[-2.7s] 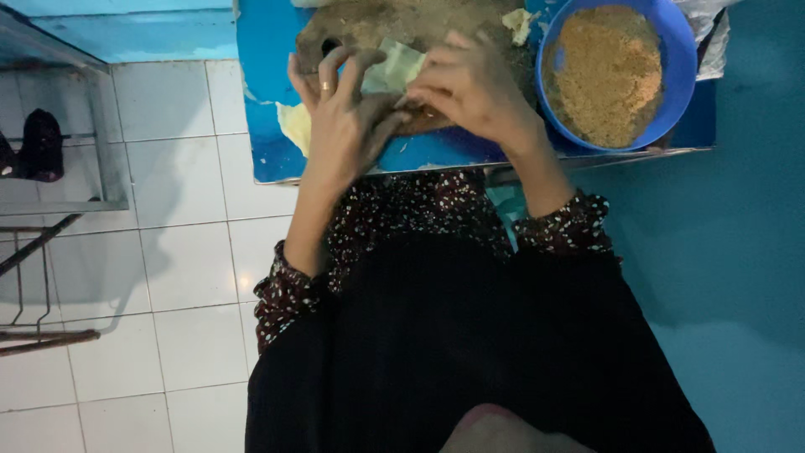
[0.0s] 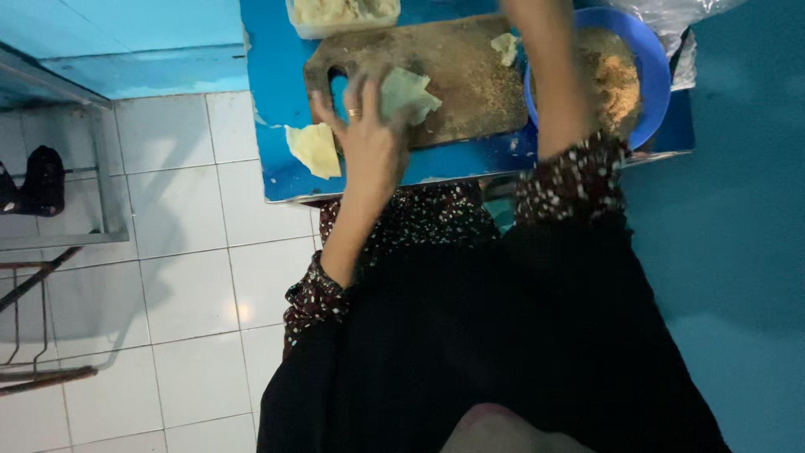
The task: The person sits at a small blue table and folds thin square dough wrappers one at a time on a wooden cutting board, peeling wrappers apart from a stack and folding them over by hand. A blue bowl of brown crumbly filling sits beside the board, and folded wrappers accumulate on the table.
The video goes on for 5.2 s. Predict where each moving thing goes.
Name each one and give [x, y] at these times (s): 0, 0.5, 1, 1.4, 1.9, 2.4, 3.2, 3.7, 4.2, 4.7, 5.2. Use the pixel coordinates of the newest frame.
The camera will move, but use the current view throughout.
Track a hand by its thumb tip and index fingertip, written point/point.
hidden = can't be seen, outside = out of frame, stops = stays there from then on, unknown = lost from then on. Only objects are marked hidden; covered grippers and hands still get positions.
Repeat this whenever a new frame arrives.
left hand: [398, 123]/[407, 111] [376, 126]/[380, 103] [386, 126]/[366, 126] [389, 125]/[377, 123] [394, 123]/[385, 120] [402, 119]/[399, 100] [411, 145]/[411, 121] [404, 136]/[400, 128] stops

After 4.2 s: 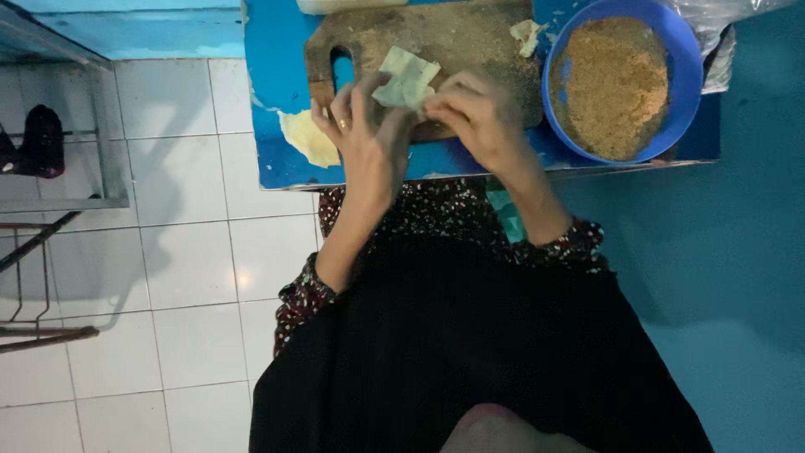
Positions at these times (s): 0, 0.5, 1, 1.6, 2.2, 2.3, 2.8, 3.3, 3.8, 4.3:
thin pale dough wrapper: [406, 76] [406, 76] [406, 76] [406, 76] [406, 76] [406, 76] [406, 76] [415, 82] [419, 108] [394, 113]
left hand: [409, 119]/[403, 116] [411, 117]/[403, 116] [410, 121]/[404, 116] [382, 117]/[388, 93] [384, 91]/[374, 82] [383, 91]/[371, 78] [386, 96]/[367, 87] [385, 70]/[378, 46] [383, 93]/[372, 64] [375, 102]/[364, 80]
right hand: [429, 113]/[431, 105] [430, 112]/[430, 102] [426, 113]/[430, 108] [425, 102]/[432, 97] [423, 123]/[433, 116] [423, 124]/[433, 117] [430, 97]/[441, 82] unknown

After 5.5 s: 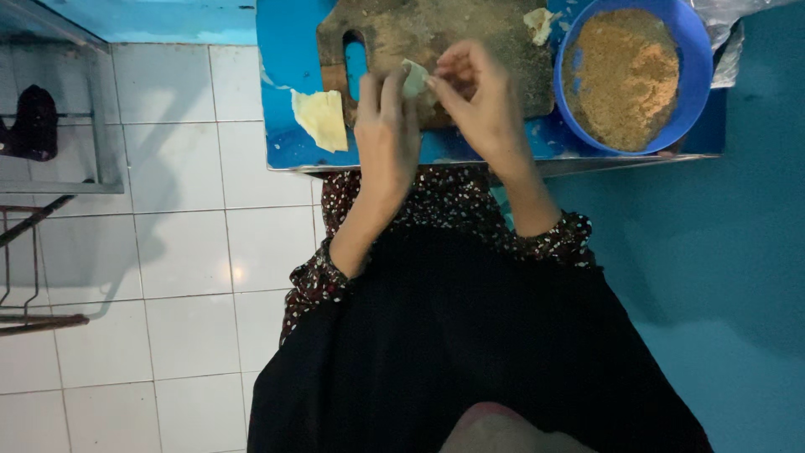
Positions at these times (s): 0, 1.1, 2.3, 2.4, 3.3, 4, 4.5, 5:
left hand: [407, 98]/[402, 70] [399, 103]/[394, 95] [403, 98]/[398, 85] [401, 101]/[396, 87] [349, 88]/[354, 52] [385, 81]/[391, 67] [395, 89]/[387, 81] [319, 117]/[306, 101]
right hand: [433, 80]/[444, 60] [426, 120]/[426, 95] [424, 104]/[422, 92] [420, 96]/[420, 87] [417, 50]/[420, 18] [418, 74]/[416, 69] [409, 101]/[404, 60] [469, 3]/outside

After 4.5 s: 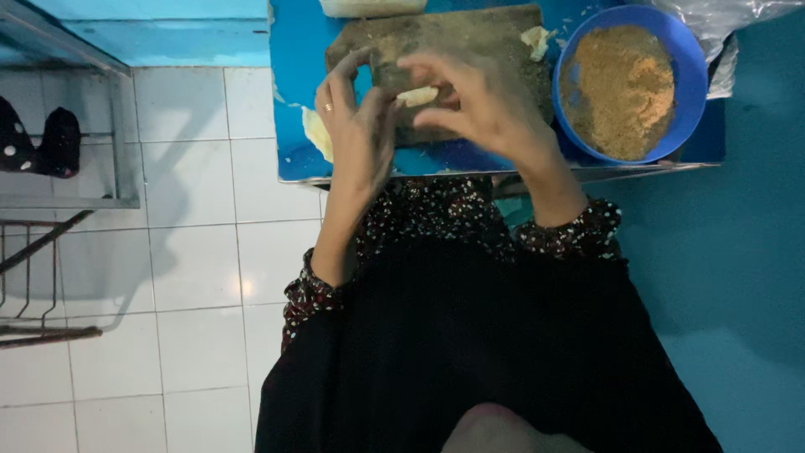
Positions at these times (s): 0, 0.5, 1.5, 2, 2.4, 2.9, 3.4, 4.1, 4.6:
stack of yellow dough wrappers: [317, 132] [339, 143] [425, 115] [423, 104] [425, 98] [420, 100] [410, 107] [373, 113] [407, 111]
thin pale dough wrapper: hidden hidden hidden hidden hidden hidden [435, 94] [434, 68] [434, 68]
left hand: [400, 105]/[392, 97] [327, 132]/[315, 118] [344, 115]/[328, 94] [403, 102]/[409, 107] [406, 104]/[412, 108] [415, 110]/[409, 107] [405, 104]/[400, 107] [361, 118]/[369, 120] [402, 119]/[400, 116]
right hand: [414, 116]/[408, 78] [470, 24]/[466, 8] [432, 97]/[427, 65] [433, 97]/[442, 47] [439, 90]/[434, 91] [437, 102]/[435, 97] [446, 98]/[444, 91] [411, 126]/[418, 94] [427, 114]/[421, 108]

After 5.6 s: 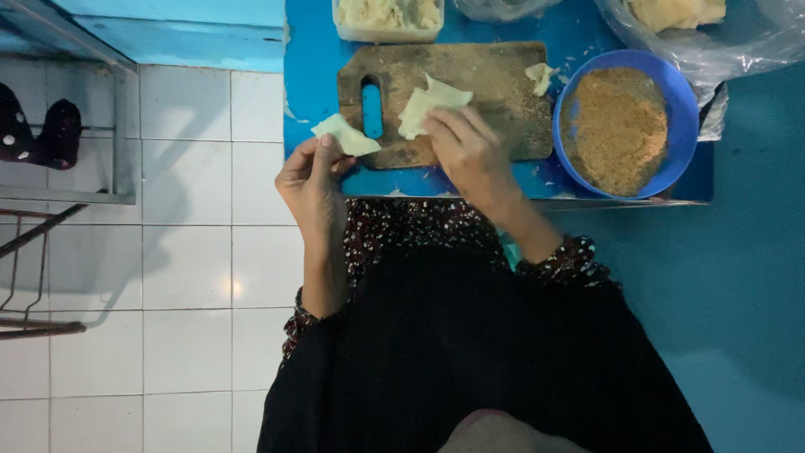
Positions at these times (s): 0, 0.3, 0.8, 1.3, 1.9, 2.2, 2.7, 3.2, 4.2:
stack of yellow dough wrappers: [345, 136] [359, 132] [435, 164] [415, 142] [415, 141] [400, 136] [327, 138] [362, 139] [400, 158]
thin pale dough wrapper: hidden hidden hidden hidden hidden [449, 120] [427, 123] [434, 129] [438, 133]
left hand: [323, 137]/[332, 142] [354, 140]/[360, 144] [434, 163]/[432, 151] [412, 145]/[408, 142] [412, 139]/[413, 132] [377, 136]/[381, 132] [305, 136]/[299, 131] [359, 138]/[339, 113] [383, 143]/[353, 110]
right hand: [435, 129]/[431, 120] [434, 141]/[429, 121] [428, 86]/[438, 79] [453, 94]/[462, 79] [429, 145]/[429, 134] [471, 120]/[474, 106] [443, 146]/[435, 145] [453, 130]/[450, 116] [421, 160]/[421, 125]

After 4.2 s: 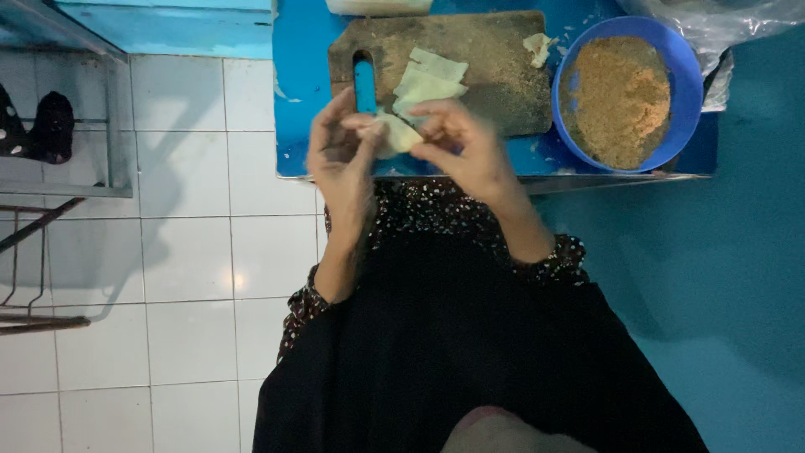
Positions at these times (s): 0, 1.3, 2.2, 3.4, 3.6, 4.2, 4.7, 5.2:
stack of yellow dough wrappers: [395, 135] [313, 138] stops
left hand: [378, 124]/[346, 90] [420, 108]/[413, 84] [423, 107]/[414, 100] [382, 123]/[371, 114] [386, 131]/[372, 120] [401, 118]/[385, 117] [405, 117]/[397, 115] [411, 116]/[406, 102]

